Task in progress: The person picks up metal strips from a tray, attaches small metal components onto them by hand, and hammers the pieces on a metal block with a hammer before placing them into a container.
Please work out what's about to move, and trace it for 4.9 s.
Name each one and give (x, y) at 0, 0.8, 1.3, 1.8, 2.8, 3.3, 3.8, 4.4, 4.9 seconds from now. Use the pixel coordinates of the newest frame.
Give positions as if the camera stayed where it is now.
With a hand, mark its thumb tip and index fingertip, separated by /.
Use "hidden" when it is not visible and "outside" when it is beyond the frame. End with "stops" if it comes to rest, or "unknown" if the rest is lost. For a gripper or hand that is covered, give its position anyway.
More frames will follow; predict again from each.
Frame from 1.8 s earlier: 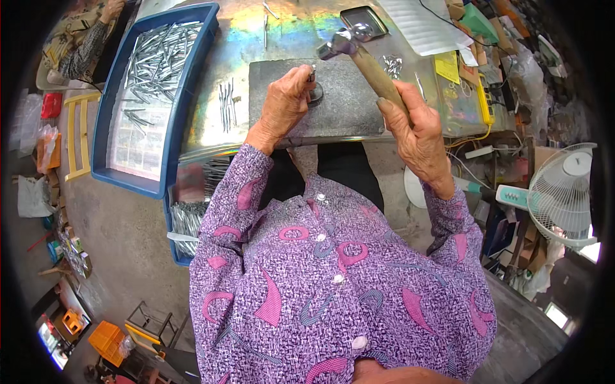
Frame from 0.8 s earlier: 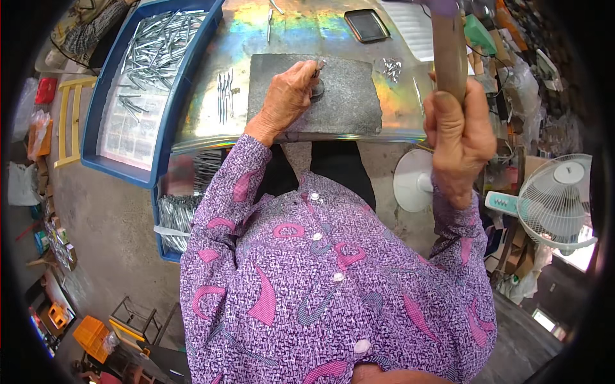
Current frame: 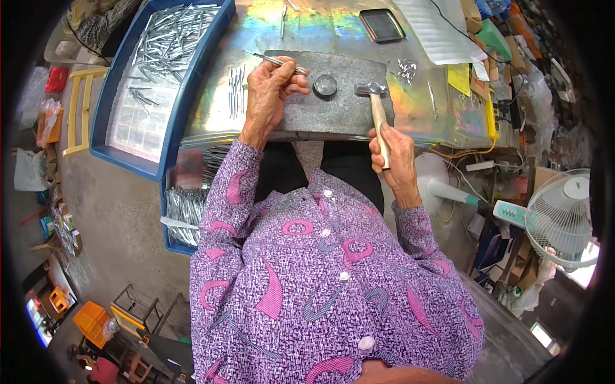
thin metal strip: (276, 62) (225, 85) (230, 89) (230, 89) (230, 89) hidden hidden hidden hidden
thin metal strip: hidden hidden hidden hidden (131, 96) (233, 82) (287, 81) (308, 94) (304, 96)
small metal component: hidden hidden hidden hidden hidden hidden (376, 95) (337, 96) (336, 99)
left hand: (290, 63)/(293, 62) (221, 103)/(219, 87) (185, 91)/(185, 79) (153, 95)/(149, 97) (141, 106)/(143, 95) (254, 89)/(258, 86) (298, 86)/(305, 80) (307, 95)/(313, 90) (309, 93)/(317, 91)
right hand: (387, 124)/(374, 135) (378, 137)/(380, 145) (394, 131)/(386, 143) (398, 131)/(392, 138) (392, 72)/(395, 69) (400, 72)/(404, 70) (384, 88)/(377, 86) (341, 97)/(341, 95) (338, 99)/(343, 96)

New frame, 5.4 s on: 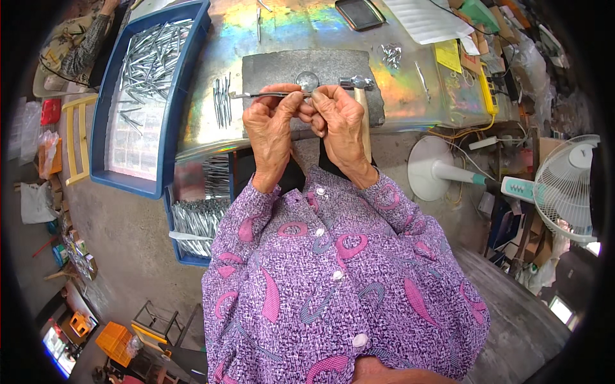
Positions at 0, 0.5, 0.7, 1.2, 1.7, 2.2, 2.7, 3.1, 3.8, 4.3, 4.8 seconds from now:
wooden-handled hammer: (364, 110) (364, 110) (364, 110) (361, 110) (368, 108) (365, 63) (469, 36) (420, 33) (377, 92) (368, 107) (369, 109)
thin metal strip: (272, 94) (283, 70) (281, 67) (286, 63) (302, 65) (307, 67) (306, 66) (307, 66) (268, 62) (215, 73) (208, 99)
small metal component: (310, 95) (307, 84) (302, 84) hidden hidden hidden hidden hidden hidden hidden hidden
left hand: (298, 94)/(299, 89) (295, 71)/(297, 71) (295, 70)/(297, 69) (298, 69)/(299, 70) (300, 72)/(302, 73) (303, 73)/(303, 72) (303, 75)/(303, 72) (304, 75)/(303, 68) (290, 67)/(292, 65) (240, 88)/(233, 73) (208, 116)/(205, 96)
right hand: (319, 93)/(314, 96) (323, 96)/(312, 86) (358, 104)/(350, 91) (361, 133)/(371, 139) (370, 126)/(369, 134) (378, 99)/(387, 85) (436, 84)/(453, 65) (418, 83)/(428, 68) (383, 108)/(379, 123) (378, 123)/(364, 135) (376, 129)/(363, 141)

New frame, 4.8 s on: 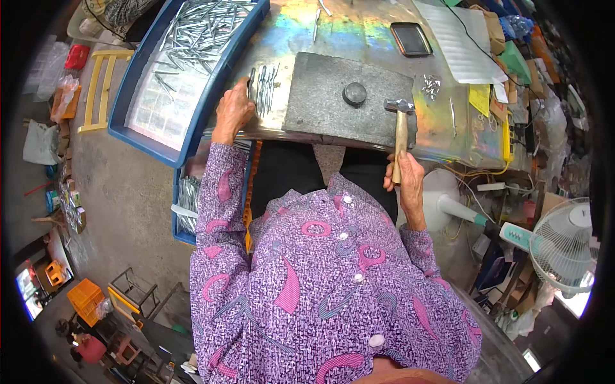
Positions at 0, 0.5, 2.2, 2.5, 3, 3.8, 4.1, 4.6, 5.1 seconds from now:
thin metal strip: hidden hidden (154, 84) (180, 81) (269, 76) (335, 92) (334, 95) (314, 95) (315, 94)
small metal component: hidden hidden hidden hidden hidden (374, 102) (366, 103) (354, 106) (348, 111)
left hand: (246, 100)/(247, 79) (252, 100)/(251, 83) (163, 85)/(164, 79) (184, 85)/(188, 75) (275, 84)/(282, 75) (336, 95)/(341, 87) (336, 98)/(340, 90) (338, 105)/(337, 93) (340, 104)/(341, 100)
right hand: (405, 152)/(389, 160) (405, 152)/(389, 160) (421, 95)/(418, 94) (412, 81)/(414, 80) (417, 86)/(417, 86) (382, 104)/(376, 103) (374, 104)/(370, 102) (364, 106)/(363, 109) (358, 109)/(356, 114)

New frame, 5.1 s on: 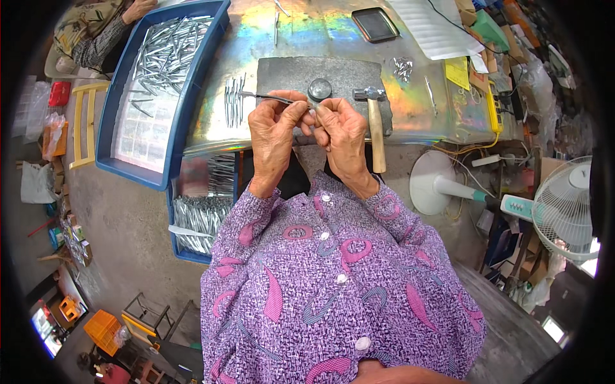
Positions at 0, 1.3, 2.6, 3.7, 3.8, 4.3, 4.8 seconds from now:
wooden-handled hammer: (375, 121) (375, 121) (386, 108) (380, 67) (418, 46) (384, 83) (370, 116)
thin metal strip: (276, 99) (298, 63) (324, 73) (325, 73) (326, 74) (325, 72) (266, 71)
left hand: (303, 105)/(304, 99) (313, 73)/(314, 74) (317, 84)/(320, 81) (320, 83)/(317, 77) (320, 84)/(318, 78) (320, 80)/(320, 75) (280, 72)/(284, 68)
right hand: (323, 106)/(321, 111) (390, 138)/(385, 134) (394, 128)/(385, 136) (396, 104)/(401, 89) (419, 95)/(426, 72) (388, 108)/(393, 114) (379, 130)/(375, 143)

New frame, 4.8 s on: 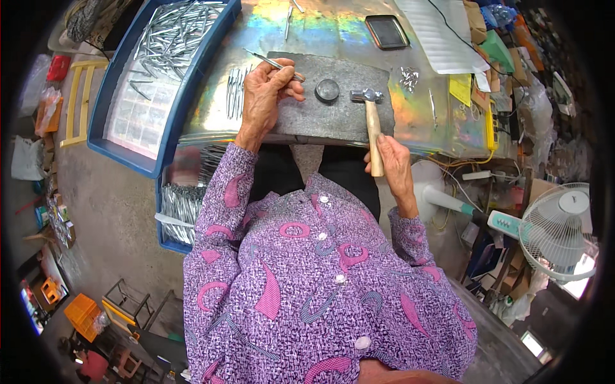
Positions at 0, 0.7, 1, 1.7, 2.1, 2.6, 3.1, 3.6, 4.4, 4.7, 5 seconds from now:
thin metal strip: (275, 64) (223, 88) (228, 88) (225, 93) (225, 93) (225, 93) (225, 93) hidden hidden hidden hidden
thin metal strip: hidden hidden hidden hidden (142, 84) (145, 86) (149, 88) (196, 96) (257, 106) (266, 108) (272, 109)
left hand: (289, 68)/(293, 63) (216, 106)/(215, 96) (227, 103)/(223, 87) (151, 81)/(153, 76) (146, 92)/(139, 95) (145, 95)/(144, 100) (155, 89)/(157, 83) (206, 97)/(209, 94) (267, 112)/(271, 108) (276, 115)/(280, 111) (283, 117)/(286, 112)
right hand: (380, 137)/(375, 148) (392, 137)/(382, 127) (376, 132)/(363, 126) (366, 132)/(354, 125) (368, 137)/(356, 130) (381, 129)/(373, 122) (398, 76)/(393, 74) (390, 66)/(394, 67) (400, 82)/(400, 84) stops

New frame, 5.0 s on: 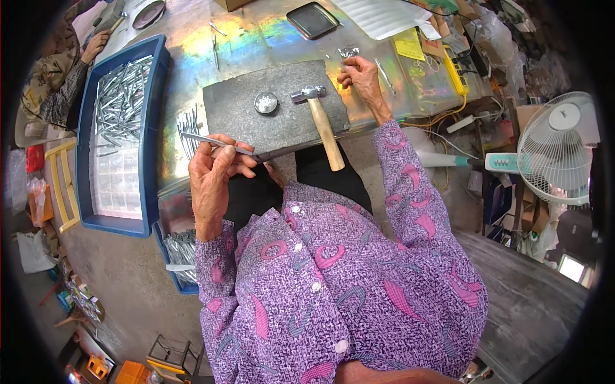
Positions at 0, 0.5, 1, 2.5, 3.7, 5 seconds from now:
thin metal strip: (218, 143) (222, 142) (225, 142) (232, 122) (234, 88) (255, 79)
small metal component: (343, 64) (343, 64) (345, 65) (269, 128) hidden hidden
left hand: (229, 147)/(232, 141) (234, 146)/(239, 139) (237, 145)/(240, 140) (239, 119)/(244, 118) (251, 90)/(251, 89) (260, 88)/(261, 90)
right hand: (345, 67)/(342, 64) (346, 65)/(342, 64) (348, 67)/(344, 63) (274, 129)/(272, 120) (307, 115)/(302, 98) (329, 134)/(323, 141)

